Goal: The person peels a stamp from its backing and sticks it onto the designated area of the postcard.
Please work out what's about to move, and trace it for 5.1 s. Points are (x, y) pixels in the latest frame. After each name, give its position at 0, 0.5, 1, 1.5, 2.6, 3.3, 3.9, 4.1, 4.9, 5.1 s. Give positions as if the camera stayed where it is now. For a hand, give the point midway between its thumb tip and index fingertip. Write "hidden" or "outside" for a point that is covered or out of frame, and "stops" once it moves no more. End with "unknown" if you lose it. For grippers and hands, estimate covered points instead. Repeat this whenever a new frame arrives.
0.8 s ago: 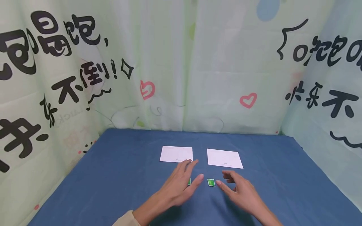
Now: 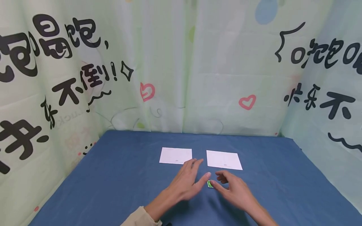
left hand: (210, 164) (211, 164) (212, 162) stops

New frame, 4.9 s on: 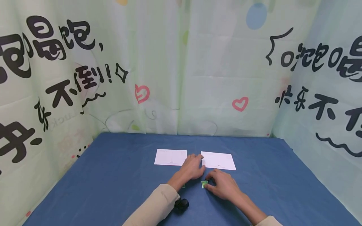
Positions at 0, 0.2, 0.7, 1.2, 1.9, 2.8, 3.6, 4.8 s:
green postage stamp: (205, 185) (205, 185) (205, 185) (205, 185) (206, 185) (207, 179) (210, 170) (211, 160)
right hand: (209, 182) (209, 182) (210, 183) (210, 183) (212, 182) (212, 176) (217, 168) (216, 159)

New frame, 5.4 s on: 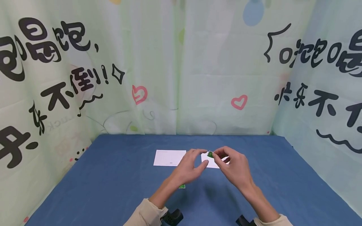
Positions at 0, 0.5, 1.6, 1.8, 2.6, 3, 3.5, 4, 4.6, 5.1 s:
right hand: (218, 155) (218, 154) (214, 157) (213, 158) (211, 158) (211, 158) (211, 158) (211, 158) (212, 158) (214, 158)

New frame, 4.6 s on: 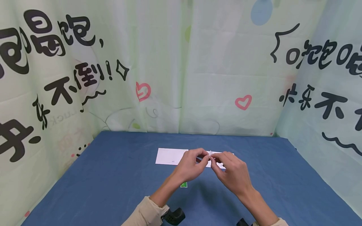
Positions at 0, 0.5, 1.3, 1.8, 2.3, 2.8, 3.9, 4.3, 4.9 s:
green postage stamp: (211, 153) (212, 154) (211, 155) (209, 152) (206, 148) (206, 147) (208, 151) stops
small white backing paper: hidden hidden (213, 157) (214, 155) (212, 154) (200, 196) stops
left hand: (215, 157) (215, 157) (214, 156) (211, 154) (206, 150) (206, 149) (209, 153) stops

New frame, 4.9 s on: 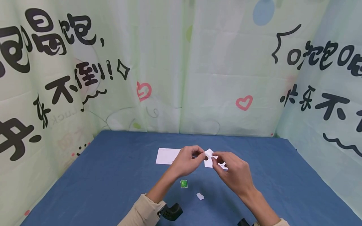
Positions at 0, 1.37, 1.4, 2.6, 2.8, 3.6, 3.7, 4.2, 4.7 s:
green postage stamp: (209, 153) (211, 154) (211, 154) (215, 152) (216, 152) (220, 150) (221, 151) (224, 150) (227, 152)
right hand: (218, 157) (220, 156) (220, 156) (224, 155) (224, 154) (228, 153) (229, 153) (232, 152) (234, 154)

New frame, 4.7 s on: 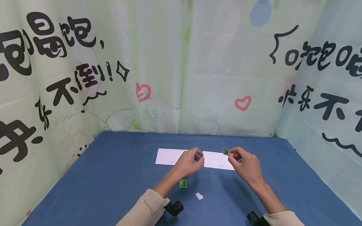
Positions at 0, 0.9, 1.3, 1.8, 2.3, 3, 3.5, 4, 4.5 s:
green postage stamp: (226, 152) (228, 153) (229, 154) (230, 156) (232, 156) (233, 157) (236, 157) stops
right hand: (233, 154) (235, 155) (236, 155) (238, 156) (239, 157) (240, 158) stops

